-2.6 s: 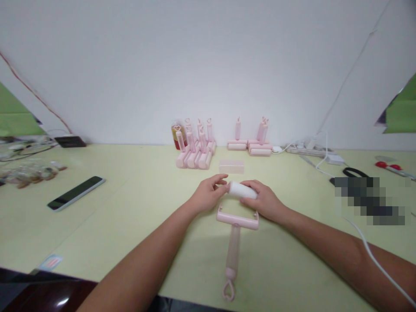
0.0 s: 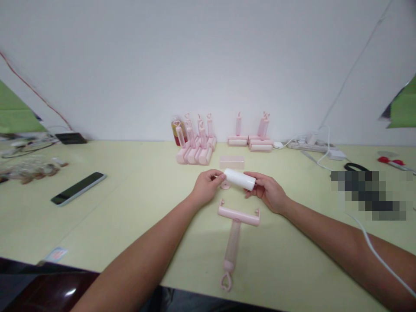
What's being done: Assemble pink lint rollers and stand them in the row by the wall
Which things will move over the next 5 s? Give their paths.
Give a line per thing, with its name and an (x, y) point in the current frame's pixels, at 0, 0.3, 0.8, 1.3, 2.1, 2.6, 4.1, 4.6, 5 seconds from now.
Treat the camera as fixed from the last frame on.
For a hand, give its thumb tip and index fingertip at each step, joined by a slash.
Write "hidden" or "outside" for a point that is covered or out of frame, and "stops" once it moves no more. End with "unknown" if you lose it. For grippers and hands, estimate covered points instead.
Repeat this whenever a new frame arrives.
white adhesive paper roll: (239, 179) (238, 179) (236, 177) (208, 166) (205, 168) (206, 170) (218, 155) stops
round pink end cap: (225, 185) (225, 185) (225, 185) (225, 185) (225, 185) (225, 185) (225, 185) (228, 176) (229, 175)
round pink end cap: (255, 184) (253, 185) (251, 183) (244, 185) hidden hidden (240, 176) stops
left hand: (226, 177)/(225, 179) (225, 177)/(224, 179) (223, 174)/(222, 176) (199, 160)/(199, 161) (199, 161)/(199, 163) (202, 162)/(202, 164) (217, 155)/(219, 150) (227, 177)/(226, 179) (228, 177)/(229, 178)
right hand: (254, 182)/(244, 176) (253, 184)/(244, 177) (252, 182)/(248, 175) (245, 187)/(240, 185) (230, 193)/(224, 185) unknown

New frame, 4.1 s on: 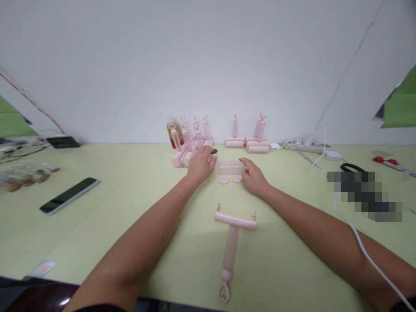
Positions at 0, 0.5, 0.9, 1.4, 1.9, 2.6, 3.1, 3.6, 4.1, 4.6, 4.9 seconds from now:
pink roller head bracket: (235, 220) (235, 220) (235, 220) (235, 220) (235, 222) (215, 189) (214, 192) (212, 189) (210, 186) (209, 175) (225, 169)
translucent pink handle tube: (230, 249) (230, 249) (230, 249) (230, 249) (227, 252) (226, 192) (226, 190) (224, 183) (225, 179) (225, 193) (226, 200)
left hand: (214, 158)/(216, 153) (224, 181)/(223, 183) (225, 181)/(226, 181) (226, 181)/(227, 182) (245, 229)/(233, 224) (218, 181)/(214, 184) (222, 190)/(225, 185) (218, 189)/(223, 182) (214, 183)/(217, 177) (213, 175)/(215, 173) (220, 171)/(223, 170)
right hand: (246, 175)/(238, 160) (241, 178)/(239, 160) (242, 177)/(239, 161) (243, 177)/(239, 160) (248, 169)/(249, 155) (225, 201)/(227, 197) (225, 198)/(227, 196) (224, 195)/(224, 189) (228, 188)/(229, 185) (229, 199)/(227, 194) (229, 204)/(228, 197)

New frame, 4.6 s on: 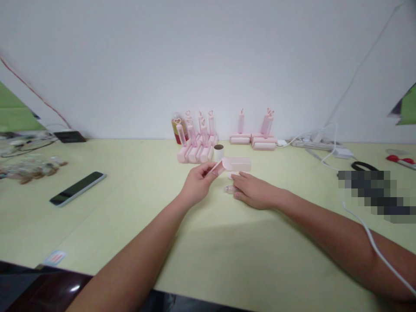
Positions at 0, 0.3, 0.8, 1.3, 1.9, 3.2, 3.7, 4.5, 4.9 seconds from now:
pink roller head bracket: (215, 171) (231, 165) (242, 172) (241, 171) (237, 171) stops
translucent pink handle tube: (231, 189) (231, 196) (225, 215) (230, 211) (263, 160) (276, 158) (284, 162) (286, 167) (287, 170)
pink heart-shaped handle cap: hidden hidden hidden hidden (255, 188) (246, 177) (248, 181) (248, 186) (248, 186)
left hand: (219, 171)/(222, 168) (226, 167)/(228, 166) (239, 171)/(237, 172) (239, 171)/(237, 171) (263, 201)/(253, 192) (244, 191)/(248, 186) (246, 191)/(249, 190) (247, 188)/(248, 193) (247, 187)/(248, 195)
right hand: (235, 195)/(233, 190) (235, 200)/(234, 193) (232, 219)/(232, 208) (239, 216)/(238, 210) (255, 149)/(260, 163) (267, 152)/(266, 160) (272, 158)/(268, 166) (263, 171)/(267, 174) (262, 174)/(267, 177)

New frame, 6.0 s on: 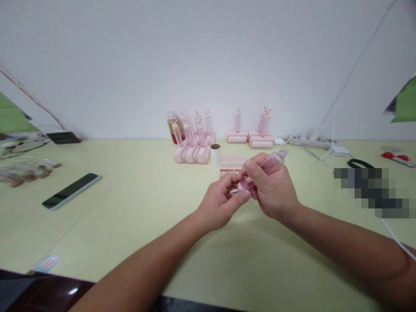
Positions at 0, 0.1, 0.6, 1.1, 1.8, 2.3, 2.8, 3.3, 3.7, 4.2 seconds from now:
translucent pink handle tube: (265, 167) (264, 168) (259, 172) (261, 170) (256, 183) (261, 150) (218, 157) (217, 164) stops
pink heart-shaped handle cap: (239, 187) (239, 186) (232, 191) (239, 182) hidden hidden (204, 170) (207, 170) stops
left hand: (249, 194)/(248, 186) (248, 192)/(246, 188) (249, 193)/(245, 178) (245, 189)/(241, 170) (250, 195)/(242, 199) (211, 168)/(214, 171) (208, 171)/(207, 167) (210, 171)/(208, 173) (211, 170)/(210, 170) (212, 173)/(210, 164)
right hand: (248, 164)/(249, 174) (245, 167)/(248, 175) (250, 159)/(250, 171) (256, 155)/(252, 170) (247, 171)/(247, 187) (256, 153)/(257, 150) (212, 149)/(219, 155) (212, 163)/(218, 163) (217, 162)/(220, 161) (219, 162)/(225, 156)

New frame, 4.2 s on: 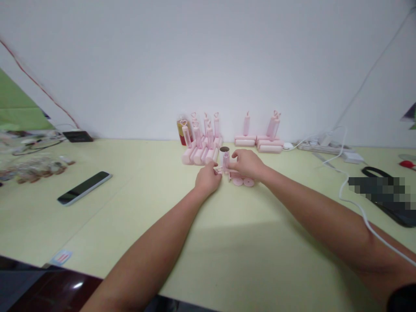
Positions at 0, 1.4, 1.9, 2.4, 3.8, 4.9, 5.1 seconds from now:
pink lint roller frame with heart handle: (271, 141) (276, 167) (265, 202) (259, 201) (267, 224) (257, 225) (255, 227)
white adhesive paper roll: hidden (290, 189) (283, 202) (269, 196) (279, 221) (268, 214) (264, 216)
translucent pink roller cover: (270, 149) (291, 192) (289, 198) (284, 185) (271, 167) (277, 167) (277, 167)
left hand: (220, 174)/(218, 166) (282, 207)/(277, 167) (279, 205)/(258, 207) (269, 202)/(253, 210) (279, 223)/(253, 231) (267, 194)/(259, 199) (263, 195)/(253, 202)
right hand: (228, 164)/(234, 158) (288, 161)/(270, 167) unknown

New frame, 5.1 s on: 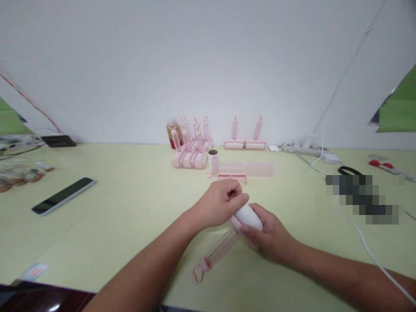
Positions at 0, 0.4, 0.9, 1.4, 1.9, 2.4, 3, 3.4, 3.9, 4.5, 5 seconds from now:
pink lint roller frame with heart handle: (239, 227) (241, 229) (243, 230) (244, 227) (249, 231) stops
white adhesive paper roll: (248, 217) (247, 213) (249, 210) (253, 203) (259, 195) (259, 197) (258, 201) (258, 202) (257, 202) (255, 192) (257, 190)
round pink end cap: hidden hidden hidden (242, 189) (247, 186) (242, 193) (240, 200) (239, 201) (237, 201) (234, 192) (229, 198)
left hand: (246, 197)/(237, 203) (248, 194)/(234, 201) (249, 189)/(236, 200) (242, 185)/(238, 197) (239, 196)/(234, 204) (242, 197)/(243, 193) (241, 201)/(241, 202) (240, 204)/(240, 204) (238, 206)/(240, 201) (231, 194)/(234, 191) (228, 205)/(232, 199)
right hand: (242, 228)/(241, 219) (244, 225)/(241, 216) (246, 219)/(245, 214) (249, 212)/(247, 207) (256, 203)/(257, 191) (259, 204)/(257, 193) (259, 208)/(255, 198) (258, 210)/(255, 199) (259, 209)/(256, 196) (269, 190)/(263, 184) (271, 187)/(269, 182)

